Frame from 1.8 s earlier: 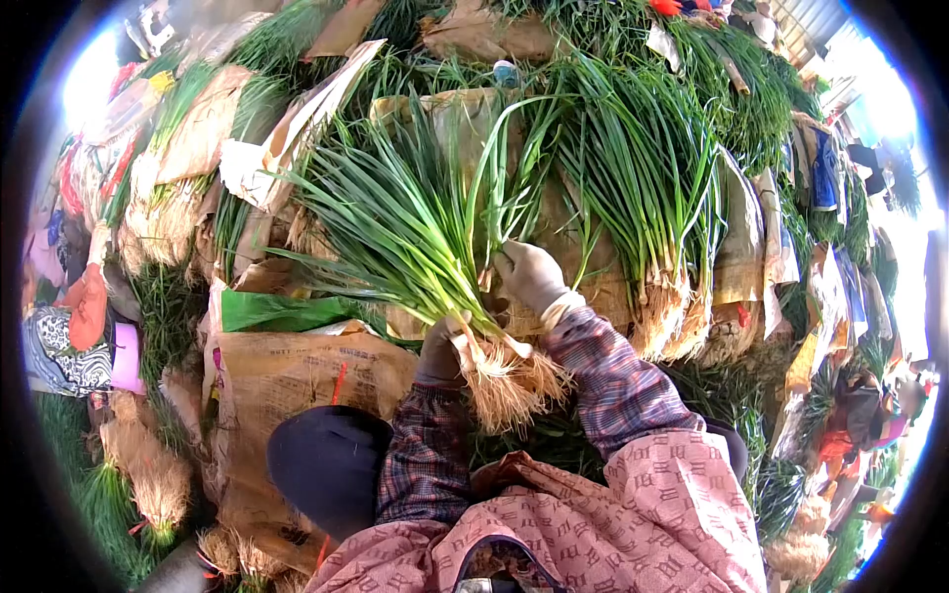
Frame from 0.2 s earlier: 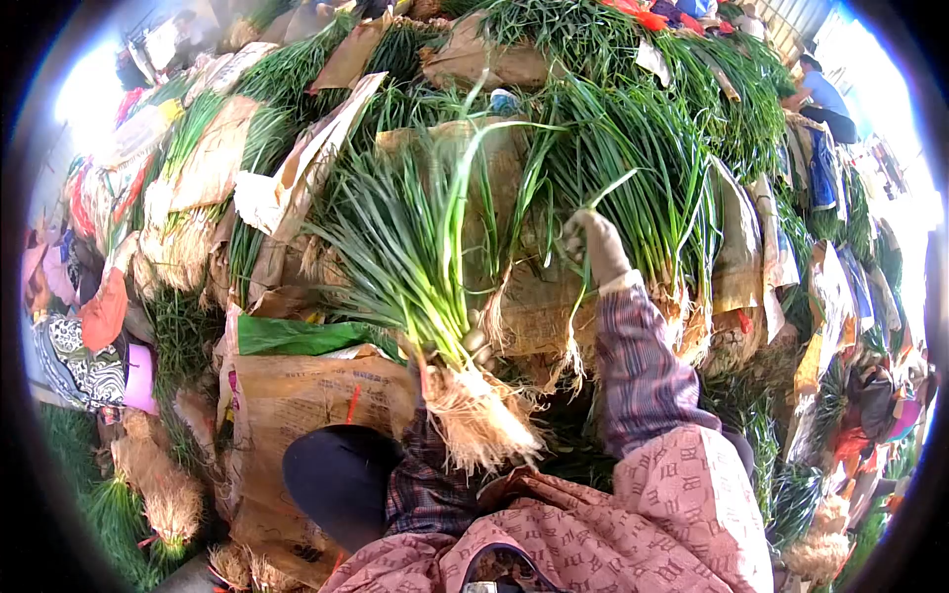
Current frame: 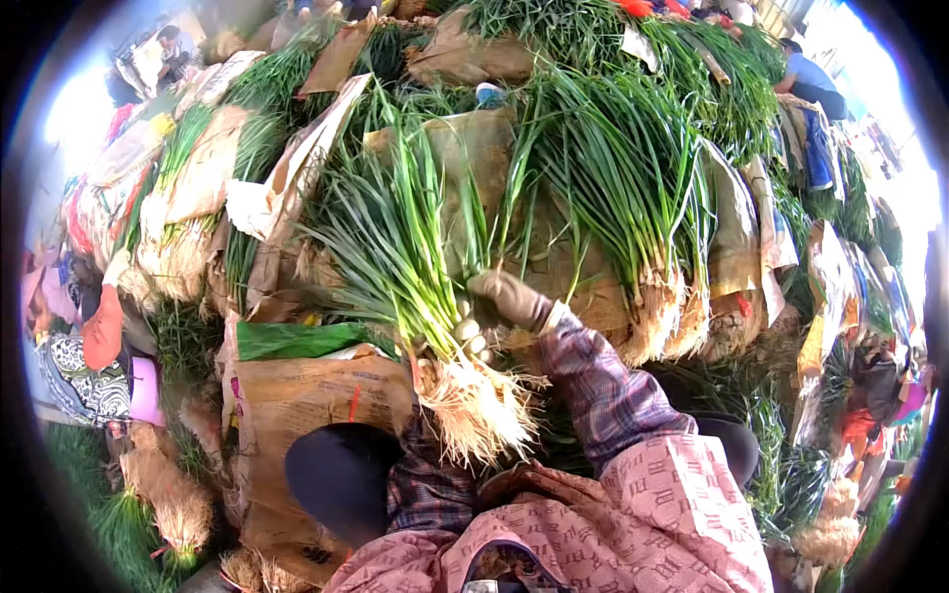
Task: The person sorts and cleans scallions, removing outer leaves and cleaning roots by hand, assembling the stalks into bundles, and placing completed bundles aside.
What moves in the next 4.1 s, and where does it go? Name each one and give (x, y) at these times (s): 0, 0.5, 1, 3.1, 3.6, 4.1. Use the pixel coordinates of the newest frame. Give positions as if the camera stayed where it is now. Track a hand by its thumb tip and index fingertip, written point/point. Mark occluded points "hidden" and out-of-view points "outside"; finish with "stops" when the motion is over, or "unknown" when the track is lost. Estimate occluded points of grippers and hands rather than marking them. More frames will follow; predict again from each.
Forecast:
large bundle of scallions: (415, 282) (413, 297) (414, 299) (418, 282) (420, 290) (431, 318)
left hand: (424, 336)/(469, 310) (418, 348)/(444, 337) (423, 350)/(438, 348) (470, 352)/(482, 349) (463, 358)/(471, 355) (473, 365)/(491, 357)
right hand: (512, 251)/(498, 258) (617, 211)/(609, 233) (503, 273)/(507, 268) (449, 201)/(451, 209) (574, 125)/(580, 124) (532, 349)/(531, 320)

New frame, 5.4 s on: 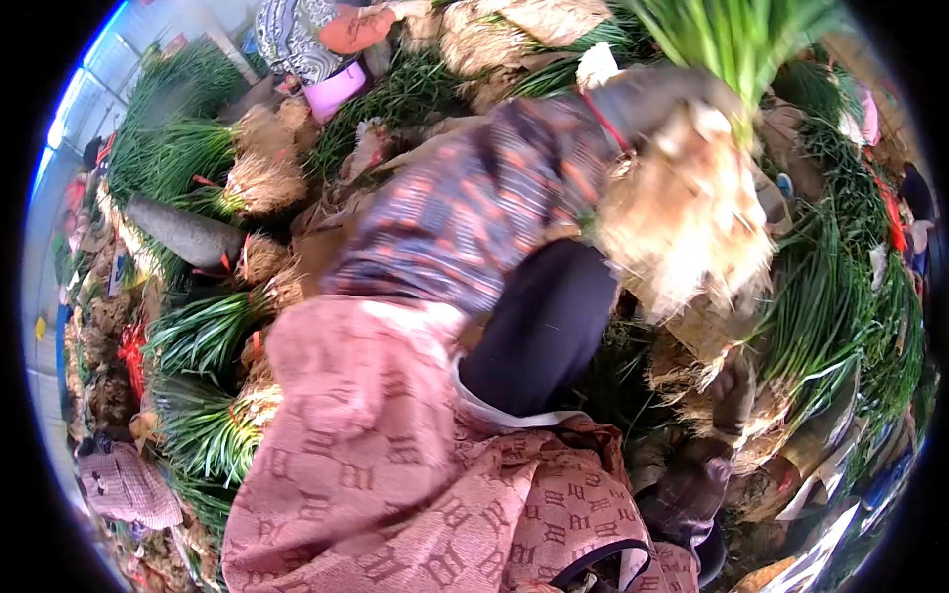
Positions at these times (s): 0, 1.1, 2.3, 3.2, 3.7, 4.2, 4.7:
large bundle of scallions: (712, 104) (404, 257) (474, 207) stops
small bunch of scallions: (740, 265) (740, 265) (725, 289) (737, 285) (725, 284) (736, 279) (748, 283)
left hand: (735, 113)/(747, 123) (421, 332)/(419, 327) (711, 321)/(706, 331) (734, 305)/(726, 331) (718, 299)/(720, 324) (737, 311)/(722, 329) (741, 316)/(726, 336)
right hand: (741, 356)/(731, 361) (687, 354)/(678, 359) (741, 324)/(733, 322) (764, 337)/(757, 329) (742, 290)/(767, 276) (788, 309)/(783, 301) (761, 298)/(774, 287)

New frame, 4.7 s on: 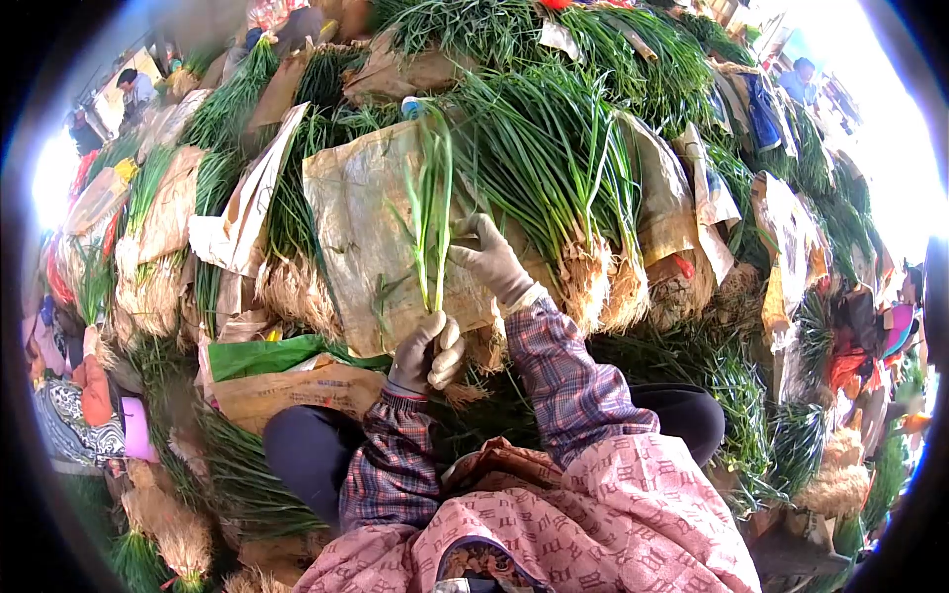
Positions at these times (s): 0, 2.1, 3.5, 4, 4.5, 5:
small bunch of scallions: (433, 252) (368, 227) (414, 279) (413, 286) (427, 287) (365, 273)
left hand: (435, 311)/(443, 343) (377, 271)/(398, 283) (429, 299)/(446, 302) (427, 317)/(442, 312) (432, 312)/(454, 309) (382, 289)/(405, 290)
right hand: (450, 252)/(453, 225) (510, 343)/(512, 329) (512, 294)/(510, 280) (459, 244)/(455, 255) (449, 253)/(437, 260) (476, 359)/(476, 348)

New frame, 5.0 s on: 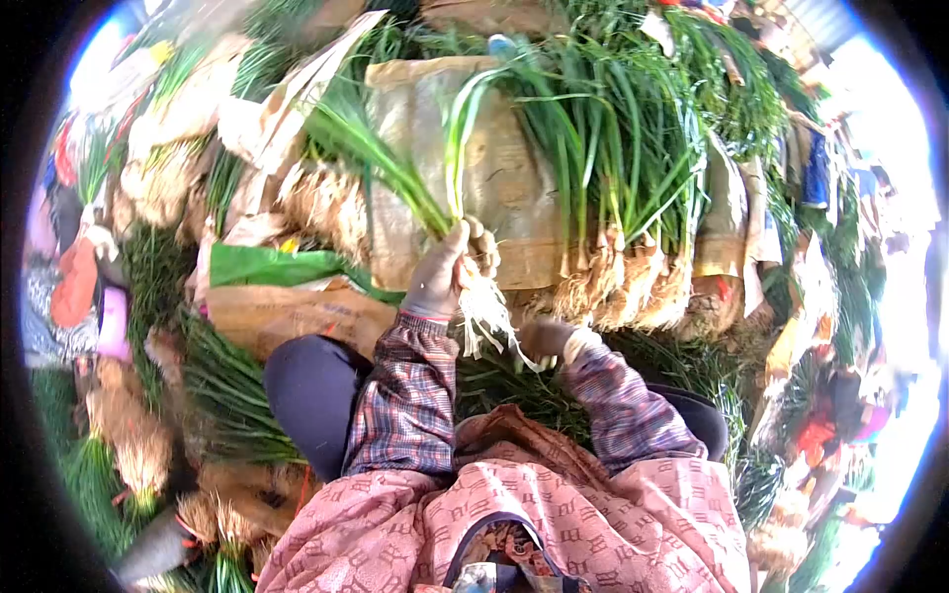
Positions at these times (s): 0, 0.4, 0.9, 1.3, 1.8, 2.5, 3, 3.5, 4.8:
small bunch of scallions: (437, 200) (463, 217) (490, 214) (494, 200) (491, 205) (456, 199) (500, 212) (531, 225) (467, 214)
left hand: (462, 223)/(485, 231) (502, 251)/(509, 258) (517, 280)/(527, 265) (519, 252)/(535, 257) (518, 250)/(520, 251) (476, 242)/(484, 253) (538, 259)/(534, 260) (570, 294)/(587, 287) (506, 277)/(513, 276)
right hand: (514, 322)/(514, 310) (527, 222)/(537, 222) (520, 204)/(520, 203) (543, 216)/(538, 213) (532, 196)/(546, 193) (562, 208)/(586, 202) (542, 210)/(550, 209) (595, 255)/(582, 265) (533, 214)/(523, 223)

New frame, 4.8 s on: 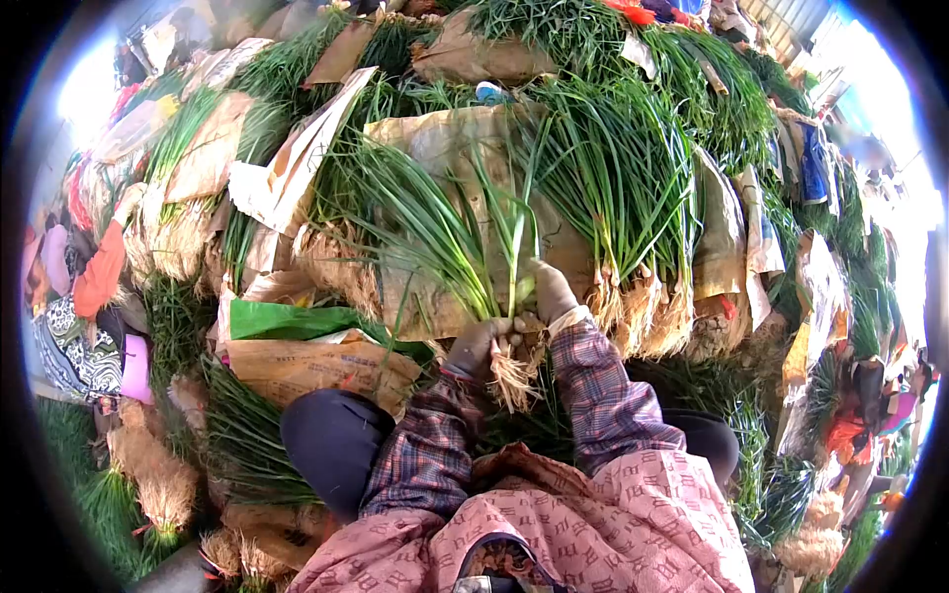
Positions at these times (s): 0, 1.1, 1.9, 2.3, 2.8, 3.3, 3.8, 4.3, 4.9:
small bunch of scallions: (467, 267) (505, 262) (471, 251) (467, 266) (464, 265) (475, 246) (443, 245) (470, 254) (481, 266)
left hand: (507, 324)/(515, 321) (512, 337)/(521, 343) (523, 301)/(534, 302) (512, 327)/(517, 320) (493, 310)/(507, 322) (510, 329)/(509, 332) (478, 289)/(493, 285) (501, 298)/(512, 303) (493, 316)/(501, 325)
right hand: (530, 260)/(521, 270) (550, 255)/(536, 251) (622, 235)/(631, 228) (526, 299)/(531, 305) (523, 259)/(508, 264) (517, 246)/(507, 253) (561, 353)/(567, 356) (575, 266)/(591, 272) (550, 239)/(531, 242)

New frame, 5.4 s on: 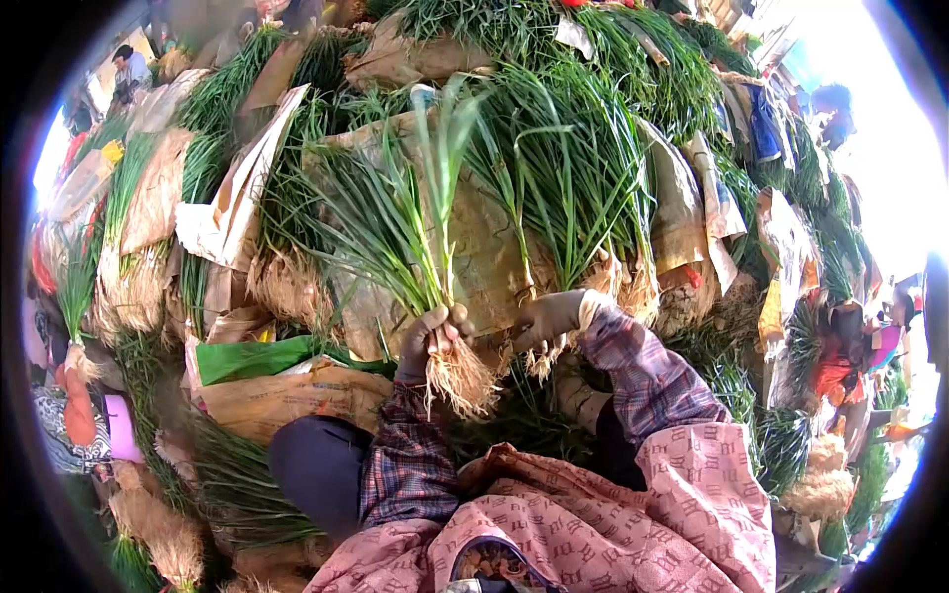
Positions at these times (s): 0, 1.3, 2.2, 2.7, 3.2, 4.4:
small bunch of scallions: (420, 267) (432, 259) (461, 276) (442, 274) (412, 277) (437, 283)
left hand: (442, 309)/(459, 295) (464, 322)/(476, 320) (501, 338)/(507, 342) (463, 334)/(467, 328) (446, 322)/(455, 324) (465, 334)/(481, 336)
right hand: (515, 307)/(520, 297) (467, 274)/(473, 266) (526, 296)/(506, 295) (547, 280)/(543, 284) (526, 246)/(547, 247) (478, 302)/(484, 298)

